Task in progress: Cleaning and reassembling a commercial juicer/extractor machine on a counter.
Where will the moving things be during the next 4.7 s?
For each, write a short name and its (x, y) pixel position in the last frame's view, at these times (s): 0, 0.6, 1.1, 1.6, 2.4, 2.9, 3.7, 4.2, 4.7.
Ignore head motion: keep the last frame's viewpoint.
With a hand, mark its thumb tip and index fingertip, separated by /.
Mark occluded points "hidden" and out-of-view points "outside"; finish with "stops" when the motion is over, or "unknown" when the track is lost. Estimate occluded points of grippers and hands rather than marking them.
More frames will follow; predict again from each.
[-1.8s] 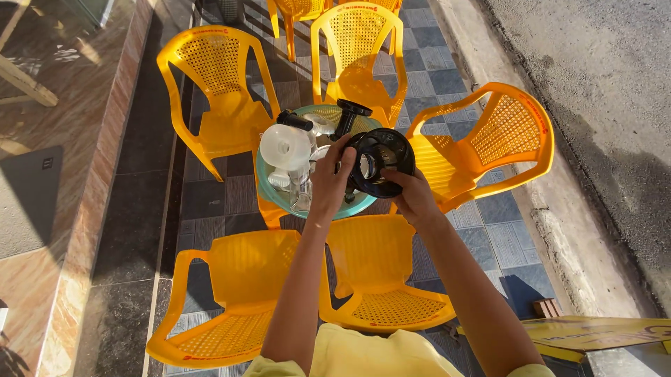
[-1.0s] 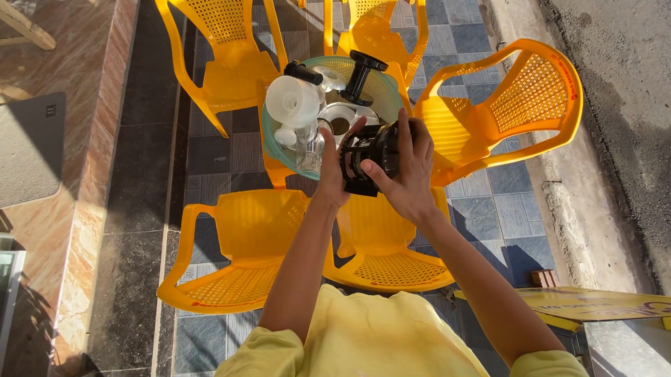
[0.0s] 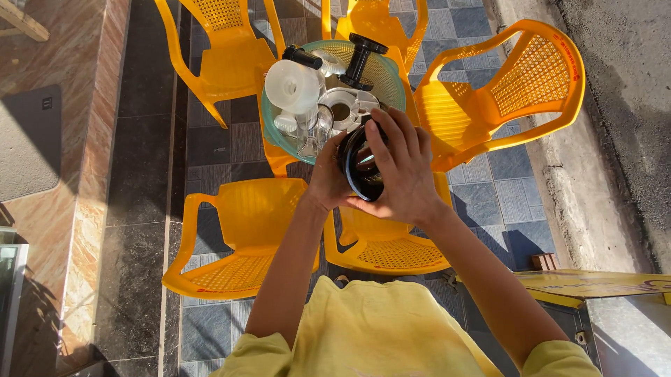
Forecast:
black juicer strainer basket: (363, 160) (387, 179) (563, 245) outside outside outside outside stops
clear plastic feed chute: (312, 130) (312, 130) (312, 130) (312, 130) (312, 130) (312, 130) (312, 130) (312, 130) (266, 125)
left hand: (340, 133)/(369, 131) (371, 155)/(390, 153) (540, 214)/(566, 219) outside outside outside outside (419, 206)/(422, 190) (252, 135)/(249, 132)
right hand: (341, 196)/(377, 117) (495, 133)/(483, 107) (625, 307)/(643, 304) outside outside outside outside (449, 243)/(457, 222) (284, 139)/(306, 137)

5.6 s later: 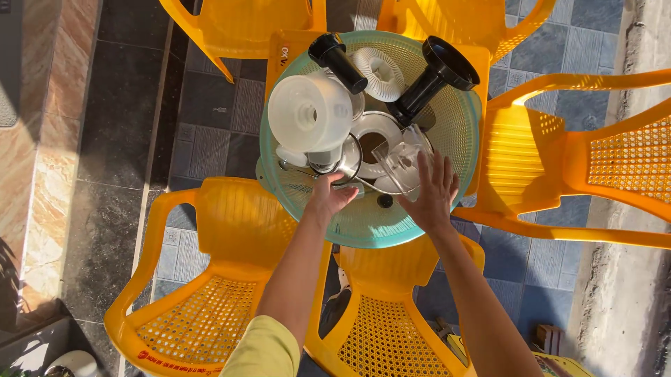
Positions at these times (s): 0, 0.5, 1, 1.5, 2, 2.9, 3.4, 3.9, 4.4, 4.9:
clear plastic feed chute: (405, 162) (466, 142) stops
steel filter cup: (339, 159) (332, 150) (348, 180) (347, 180) hidden hidden hidden hidden hidden hidden
translucent white plastic container: (309, 113) (295, 102) (308, 140) (307, 135) (367, 96) stops
black juicer auger: hidden hidden hidden (356, 227) (433, 236) outside outside outside outside outside
left hand: (341, 174)/(343, 175) (328, 165)/(343, 161) (332, 194)/(357, 194) (335, 193)/(353, 189) (426, 245)/(445, 193) outside outside outside outside outside
right hand: (400, 197)/(425, 153) (377, 208)/(380, 189) (341, 213)/(346, 195) (358, 220)/(360, 217) (461, 227)/(454, 234) outside outside outside outside outside

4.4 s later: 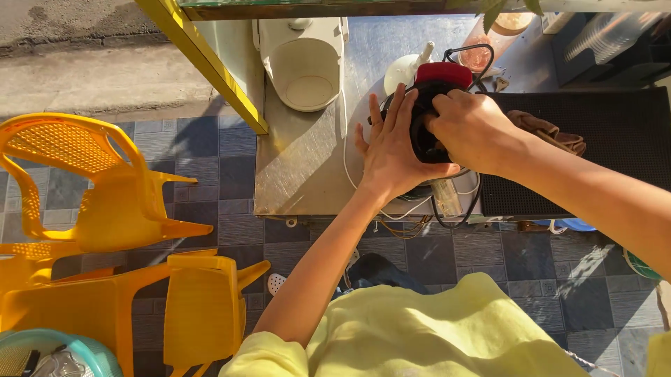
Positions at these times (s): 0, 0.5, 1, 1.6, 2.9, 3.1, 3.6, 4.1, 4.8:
black juicer hopper lid: hidden hidden hidden (24, 374) (100, 271) (185, 227) (434, 113) (419, 105) (417, 87)
left hand: (457, 177)/(410, 91) (440, 177)/(397, 97) (179, 252)/(169, 238) (48, 371)/(55, 376) (11, 320)/(29, 288) (93, 227)/(115, 183) (349, 144)/(354, 126) (366, 144)/(341, 124) (413, 191)/(326, 133)
right hand: (442, 146)/(438, 129) (431, 148)/(421, 118) (198, 254)/(180, 237) outside/(99, 372) (158, 264)/(136, 238) (218, 226)/(211, 190) (380, 136)/(409, 91) (372, 132)/(392, 84) (418, 90)/(428, 54)

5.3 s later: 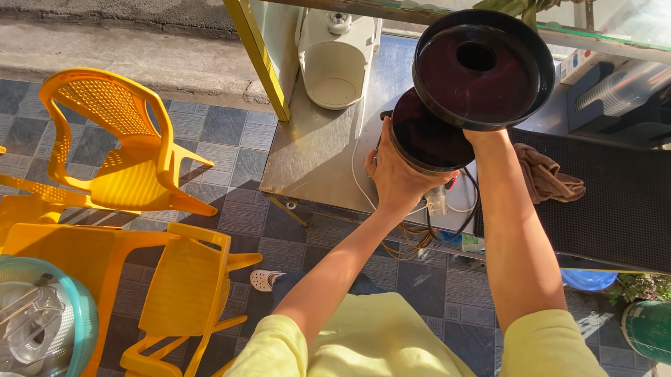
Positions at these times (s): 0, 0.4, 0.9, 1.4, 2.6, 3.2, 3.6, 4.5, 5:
black juicer hopper lid: (474, 84) (469, 79) (401, 105) stops
small black spout cap: hidden hidden hidden hidden hidden hidden (81, 358) (185, 241) (378, 225)
small clear plastic piece: hidden hidden hidden outside (109, 361) (95, 364) outside (49, 327) (220, 258)
left hand: (455, 174)/(393, 117) (455, 170)/(394, 113) (434, 185)/(391, 126) (196, 242)/(186, 229) (158, 343)/(153, 342) (128, 353)/(129, 355) (46, 362)/(40, 364) (146, 244)/(129, 244) (281, 183)/(296, 181)
right hand: (455, 79)/(470, 56) (463, 76)/(475, 59) (425, 121)/(467, 97) (181, 224)/(172, 204) (163, 337)/(153, 329) (155, 335)/(148, 337) (72, 356)/(73, 353) (193, 223)/(184, 218) (365, 228)/(388, 211)

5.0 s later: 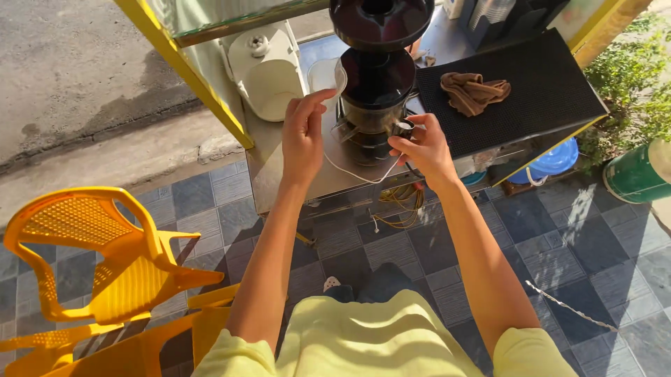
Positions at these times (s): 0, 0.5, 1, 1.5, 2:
small black spout cap: (403, 130) (409, 143) (415, 140) (409, 132) (405, 129)
small clear plastic piece: (340, 79) (456, 5) outside outside outside
left hand: (318, 107)/(331, 96) (408, 51)/(422, 33) (418, 46)/(428, 27) (417, 52)/(431, 31) (412, 53)/(423, 33)
right hand: (394, 138)/(404, 120) (402, 152)/(406, 133) (404, 145)/(416, 129) (401, 139)/(412, 118) (407, 146)/(388, 114)

